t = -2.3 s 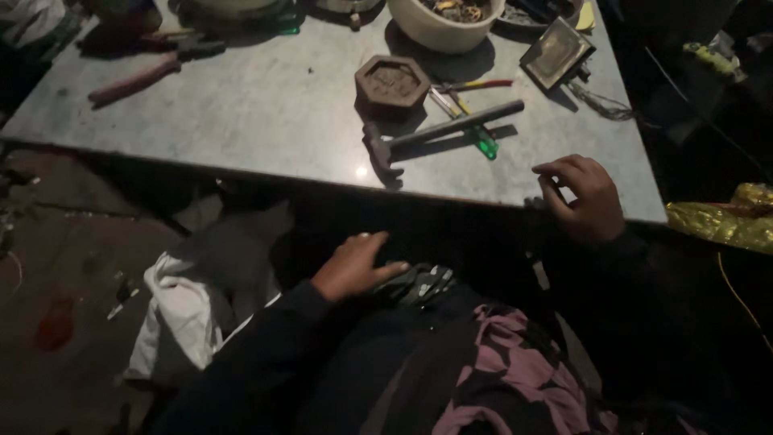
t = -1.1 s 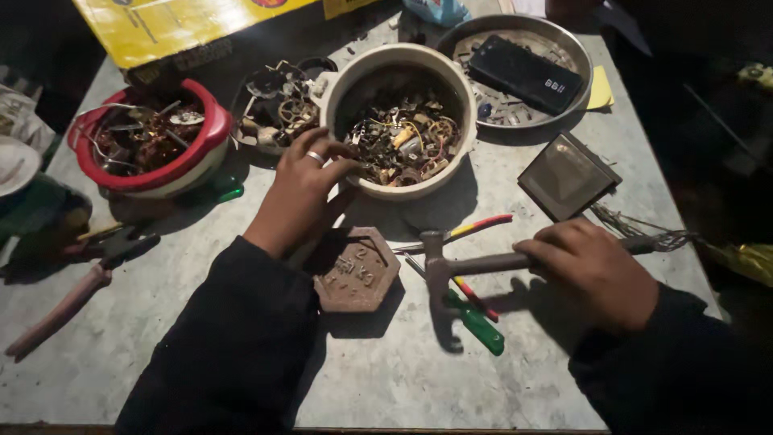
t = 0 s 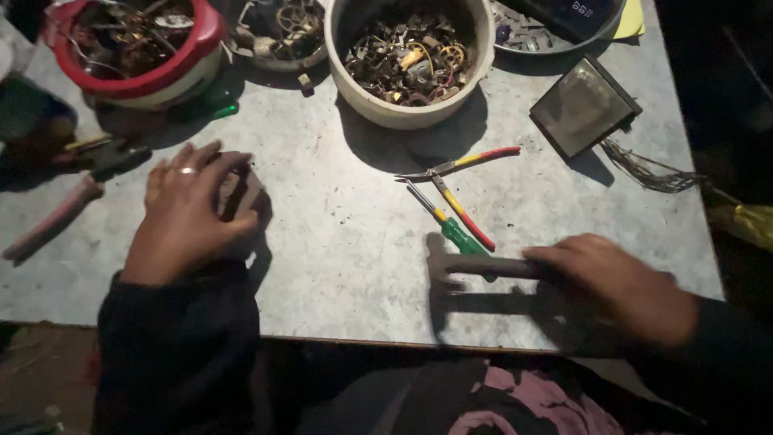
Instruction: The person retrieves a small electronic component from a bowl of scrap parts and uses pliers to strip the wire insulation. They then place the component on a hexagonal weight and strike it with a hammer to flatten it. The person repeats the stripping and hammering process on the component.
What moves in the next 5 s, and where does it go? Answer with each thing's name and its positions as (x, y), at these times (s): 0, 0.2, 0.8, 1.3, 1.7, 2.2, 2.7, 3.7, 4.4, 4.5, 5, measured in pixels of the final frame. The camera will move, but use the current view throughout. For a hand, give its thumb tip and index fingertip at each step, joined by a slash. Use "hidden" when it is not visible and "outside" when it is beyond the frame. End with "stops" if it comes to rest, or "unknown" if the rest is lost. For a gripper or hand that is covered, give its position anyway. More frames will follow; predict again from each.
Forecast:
claw hammer: (519, 268) (401, 248) (300, 220) (279, 192) stops
hexagonal iron weight: (223, 193) (199, 195) stops
red and yellow handled cutting pliers: (457, 184) (457, 184) (469, 173) (536, 208) (548, 206) (544, 216) (546, 207) (549, 222) (494, 196) (520, 174) (520, 174)
small green screwdriver: (452, 227) (452, 227) (434, 228) (448, 211) (496, 206) (536, 246) (537, 234) (567, 258) (501, 221) (441, 218) (441, 218)
white bowl of scrap parts: (409, 51) (409, 51) (409, 51) (409, 51) (405, 46) (416, 45) (403, 44) (386, 47) (386, 47) (386, 47) (394, 55)
left hand: (255, 215)/(246, 153) (275, 274)/(259, 228) (358, 300)/(332, 266) (297, 221)/(304, 184) (348, 66)/(336, 74) (357, 93)/(347, 56) (360, 94)/(342, 66) (525, 247)/(539, 186) (512, 231)/(523, 178) (473, 213)/(482, 164) (305, 58)/(304, 43)
right hand: (563, 301)/(525, 250) (453, 283)/(419, 240) (434, 225)/(419, 185) (451, 218)/(443, 183) (510, 244)/(492, 219) (561, 274)/(524, 215) (527, 233)/(529, 213) (603, 109)/(596, 100) (706, 140)/(692, 128) (583, 165)/(575, 145) (431, 157)/(403, 126)

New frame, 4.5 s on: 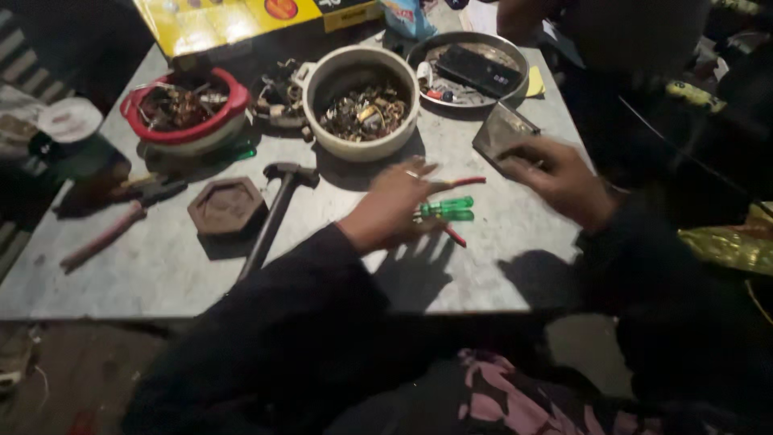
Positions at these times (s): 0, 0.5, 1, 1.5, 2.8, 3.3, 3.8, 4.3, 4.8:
white bowl of scrap parts: (361, 101) (369, 112) (361, 128) (372, 125) (348, 117) (341, 114) stops
small yellow electronic component: (370, 118) (370, 118) (370, 118) hidden (389, 133) (389, 176) (391, 187) (387, 197) (389, 201)
left hand: (435, 216)/(437, 178) (304, 113)/(303, 107) (316, 137)/(318, 151) (320, 145)/(320, 136) (299, 130)/(254, 89) (381, 193)/(383, 181) (386, 203)/(385, 203) (391, 212)/(393, 197) (388, 212)/(391, 206)
right hand: (505, 168)/(499, 156) (399, 177)/(376, 155) (419, 220)/(406, 200) (411, 166)/(400, 153) (406, 141)/(397, 127) (409, 177)/(401, 167) (414, 184)/(408, 188) (413, 211)/(409, 214) (409, 211)/(402, 200)

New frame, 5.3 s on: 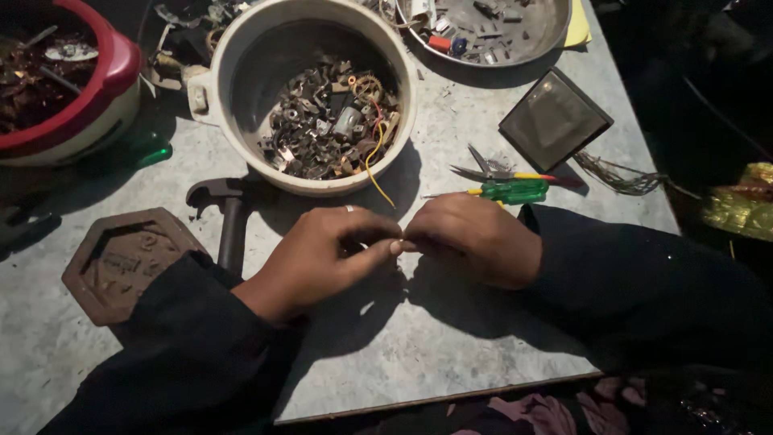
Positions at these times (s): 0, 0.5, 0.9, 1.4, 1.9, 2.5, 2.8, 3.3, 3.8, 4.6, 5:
red and yellow handled cutting pliers: (513, 180) (513, 180) (513, 180) (513, 180) (507, 196) (524, 221) (515, 246) (454, 261) (456, 264) (464, 249) (467, 254)
small green screwdriver: (500, 190) (500, 190) (490, 191) (454, 220) (427, 216) stops
small yellow electronic component: (402, 240) (402, 237) (397, 228) (383, 214) (387, 208) (395, 219) (410, 243) (420, 243) (404, 223) (410, 237) (413, 222)
left hand: (395, 251)/(397, 233) (397, 243)/(402, 228) (392, 238)/(396, 222) (385, 231)/(376, 152) (383, 231)/(370, 143) (384, 231)/(381, 206) (410, 260)/(420, 239) (414, 253)/(426, 235) (398, 232)/(405, 210) (405, 249)/(415, 232) (398, 236)/(399, 218)
right hand: (412, 256)/(410, 237) (425, 249)/(415, 233) (517, 234)/(504, 192) (493, 258)/(471, 219) (492, 266)/(515, 167) (523, 251)/(513, 193) (540, 230)/(511, 202) (476, 252)/(446, 248) (457, 327)/(406, 273) (471, 273)/(455, 201) (465, 290)/(438, 249)

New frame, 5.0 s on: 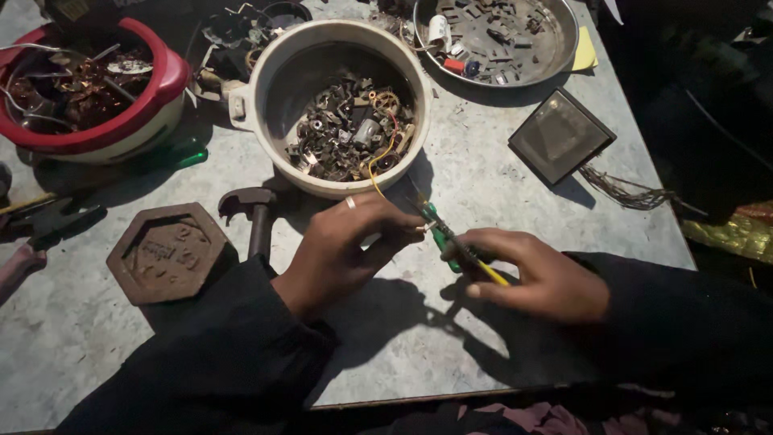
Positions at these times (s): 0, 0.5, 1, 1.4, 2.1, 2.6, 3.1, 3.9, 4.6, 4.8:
claw hammer: (260, 234) (260, 234) (260, 234) (276, 248) (320, 213) (373, 235) (363, 233) (351, 236) (357, 248) (376, 178)
red and yellow handled cutting pliers: (473, 260) (482, 244) (491, 236) stops
small yellow electronic component: (423, 227) (319, 159) (196, 220) (213, 224) (232, 211) (265, 264) (262, 260) (258, 259) (264, 261) (264, 266)
left hand: (408, 241)/(410, 223) (326, 186)/(315, 149) (186, 222)/(188, 207) (206, 232)/(206, 210) (232, 224)/(217, 210) (261, 274)/(254, 262) (280, 310)/(257, 267) (273, 309)/(262, 276) (278, 314)/(264, 278) (282, 315)/(264, 280)
right hand: (471, 295)/(446, 257) (480, 276)/(484, 212) (484, 317)/(461, 265) (269, 361)/(242, 314) (326, 275)/(308, 206) (396, 316)/(381, 263) (374, 302)/(338, 234) (391, 312)/(336, 245) (385, 321)/(334, 257) (404, 327)/(341, 258)

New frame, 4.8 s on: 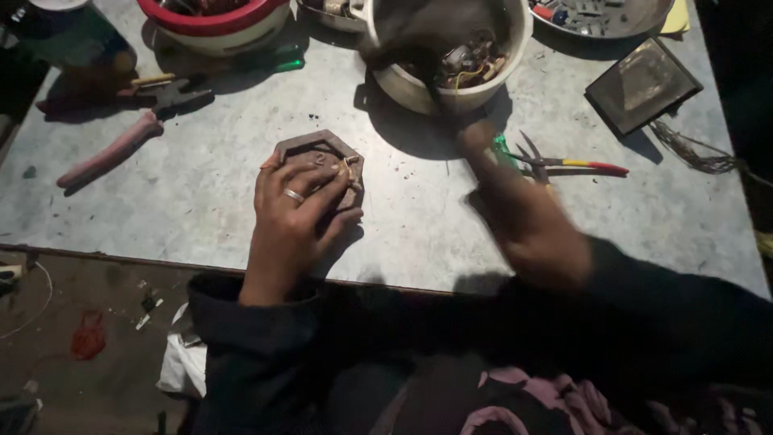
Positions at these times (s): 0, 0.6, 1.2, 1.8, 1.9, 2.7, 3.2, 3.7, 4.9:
claw hammer: (453, 109) (429, 128) (451, 168) (446, 171) (444, 171) (422, 179) (439, 182) (470, 134) (427, 158)
small yellow electronic component: (347, 167) (346, 164) (347, 164) (342, 169) (342, 173) (338, 156) (343, 159) (343, 160) (337, 151)
left hand: (354, 215)/(345, 179) (352, 214)/(342, 179) (351, 210)/(341, 172) (347, 188)/(339, 160) (349, 178)/(331, 149) (358, 212)/(340, 172) (364, 207)/(344, 168) (363, 214)/(343, 175) (338, 164)/(325, 138)
right hand: (468, 235)/(425, 159) (474, 213)/(457, 132) (505, 224)/(459, 153) (495, 219)/(458, 154) (492, 219)/(455, 154) (461, 230)/(440, 172) (478, 236)/(448, 168) (498, 215)/(485, 131) (469, 190)/(435, 162)

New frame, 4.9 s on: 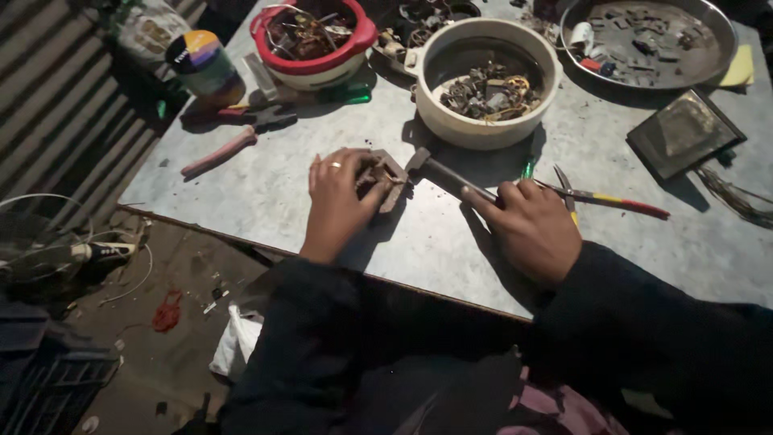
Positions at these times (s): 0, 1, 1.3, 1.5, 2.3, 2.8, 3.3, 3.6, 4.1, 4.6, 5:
claw hammer: (465, 187) (468, 196) (468, 197) (468, 196) (467, 201) (486, 200) stops
small yellow electronic component: (384, 173) hidden hidden hidden hidden (409, 247) (486, 276) (485, 279) (485, 274) (487, 282) (484, 284)
dark can with colourful top: (205, 69) (217, 66) (230, 93) (256, 105) (271, 115) stops
large green-handled screwdriver: (316, 99) (316, 99) (317, 104) (340, 130) (351, 138) stops
large pink-handled pliers: (236, 130) (236, 130) (236, 130) (273, 172) (288, 175) (285, 193) stops
left hand: (383, 184)/(376, 162) (212, 14)/(209, 15) (222, 47)/(223, 36) (244, 69)/(246, 55) (287, 157)/(286, 145) (410, 251)/(409, 243) (485, 282)/(480, 274) (485, 283)/(480, 277) (484, 283)/(478, 274) (484, 286)/(484, 277) (478, 287)/(479, 276)
right hand: (502, 221)/(471, 192) (485, 253)/(473, 219) (490, 260)/(466, 218) (484, 256)/(473, 221) (488, 250)/(472, 222) (491, 272)/(474, 238) (514, 287)/(513, 277) (513, 298)/(511, 266) (514, 296)/(514, 266) (516, 300)/(507, 286) (516, 291)/(505, 293)

